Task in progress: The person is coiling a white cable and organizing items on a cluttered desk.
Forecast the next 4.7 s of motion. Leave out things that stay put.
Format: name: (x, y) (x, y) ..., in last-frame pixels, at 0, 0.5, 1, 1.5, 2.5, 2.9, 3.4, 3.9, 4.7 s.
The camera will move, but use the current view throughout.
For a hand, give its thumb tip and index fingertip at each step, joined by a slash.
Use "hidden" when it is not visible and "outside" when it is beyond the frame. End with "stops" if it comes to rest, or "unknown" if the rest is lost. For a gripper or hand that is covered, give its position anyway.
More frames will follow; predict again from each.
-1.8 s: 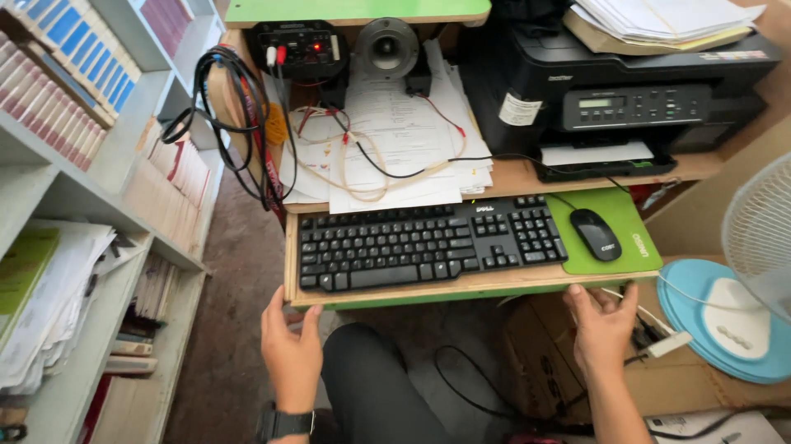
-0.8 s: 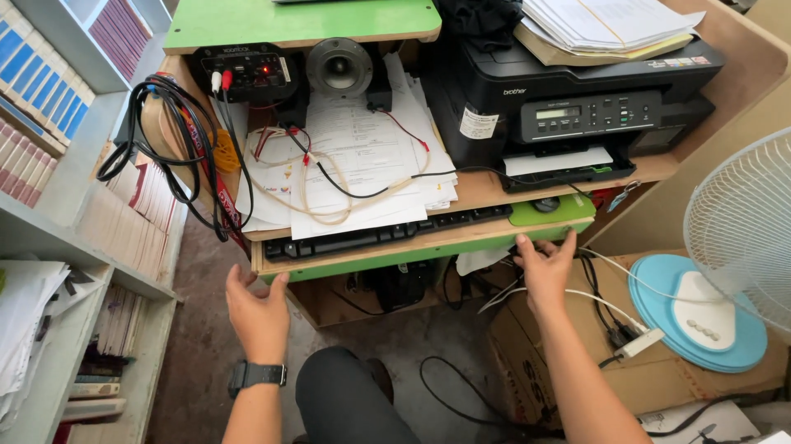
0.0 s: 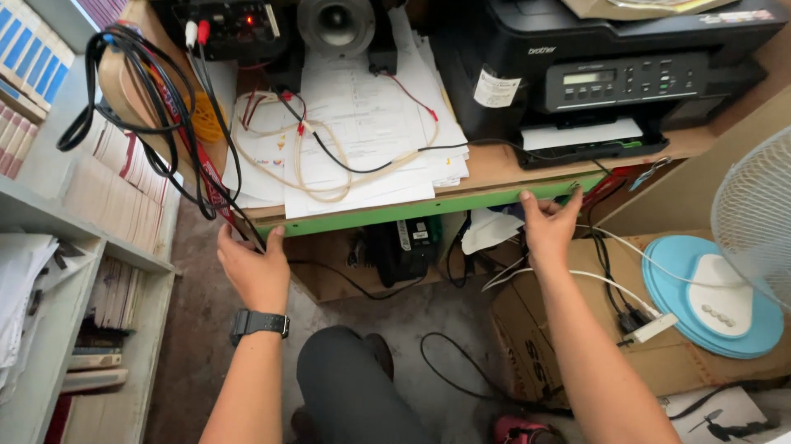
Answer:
left hand: (281, 230)/(227, 227) (338, 346)/(327, 330) (362, 362)/(359, 348) (365, 360)/(364, 344) (364, 360)/(365, 346) (356, 364)/(361, 349) (347, 369)/(352, 353) (353, 368)/(358, 354) (365, 367)/(362, 349)
right hand: (528, 191)/(582, 191) (464, 278)/(461, 276) (400, 274)/(410, 244) (486, 205)/(445, 184) (430, 177)/(397, 160) (355, 207)/(323, 194) (383, 227)/(349, 219) (372, 223)/(355, 223) (547, 193)/(547, 199)

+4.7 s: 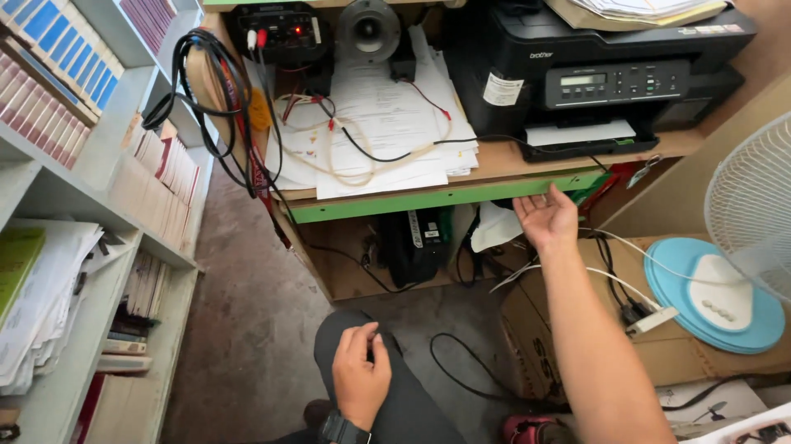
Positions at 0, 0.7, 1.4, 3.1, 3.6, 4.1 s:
left hand: (380, 338)/(377, 323) (380, 337)/(377, 323) (374, 338)/(373, 325) (458, 403)/(471, 397) unknown
right hand: (547, 185)/(547, 190) (542, 192)/(545, 198) (560, 181)/(546, 180) (495, 202)/(467, 201) (498, 206)/(468, 201) (487, 202)/(454, 204)

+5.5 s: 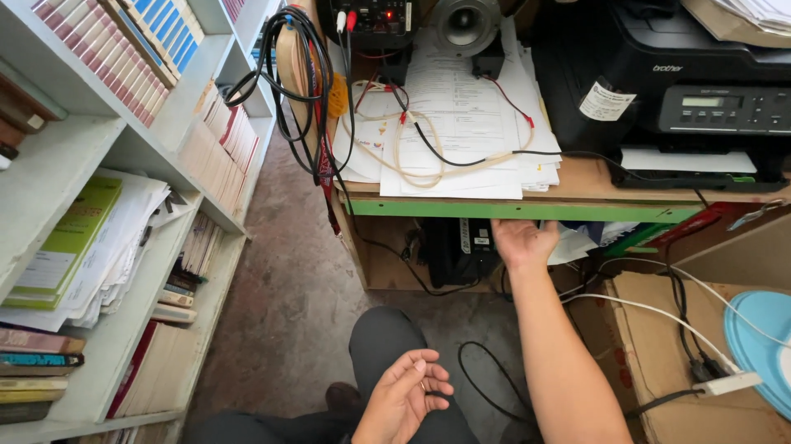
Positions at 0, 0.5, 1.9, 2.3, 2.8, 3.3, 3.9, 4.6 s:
left hand: (423, 359)/(437, 357) (417, 363)/(434, 360) (422, 367)/(438, 364) (422, 367)/(440, 364) (431, 369)/(446, 364) (437, 329)/(452, 327) (445, 314)/(469, 307) (429, 286)/(450, 333)
right hand: (555, 217)/(521, 186) (484, 312)/(484, 311) (481, 332)/(475, 323) (473, 321)/(473, 317) (477, 325)/(477, 344) (443, 372)/(434, 326) (465, 359)/(449, 312) (453, 373)/(431, 334)

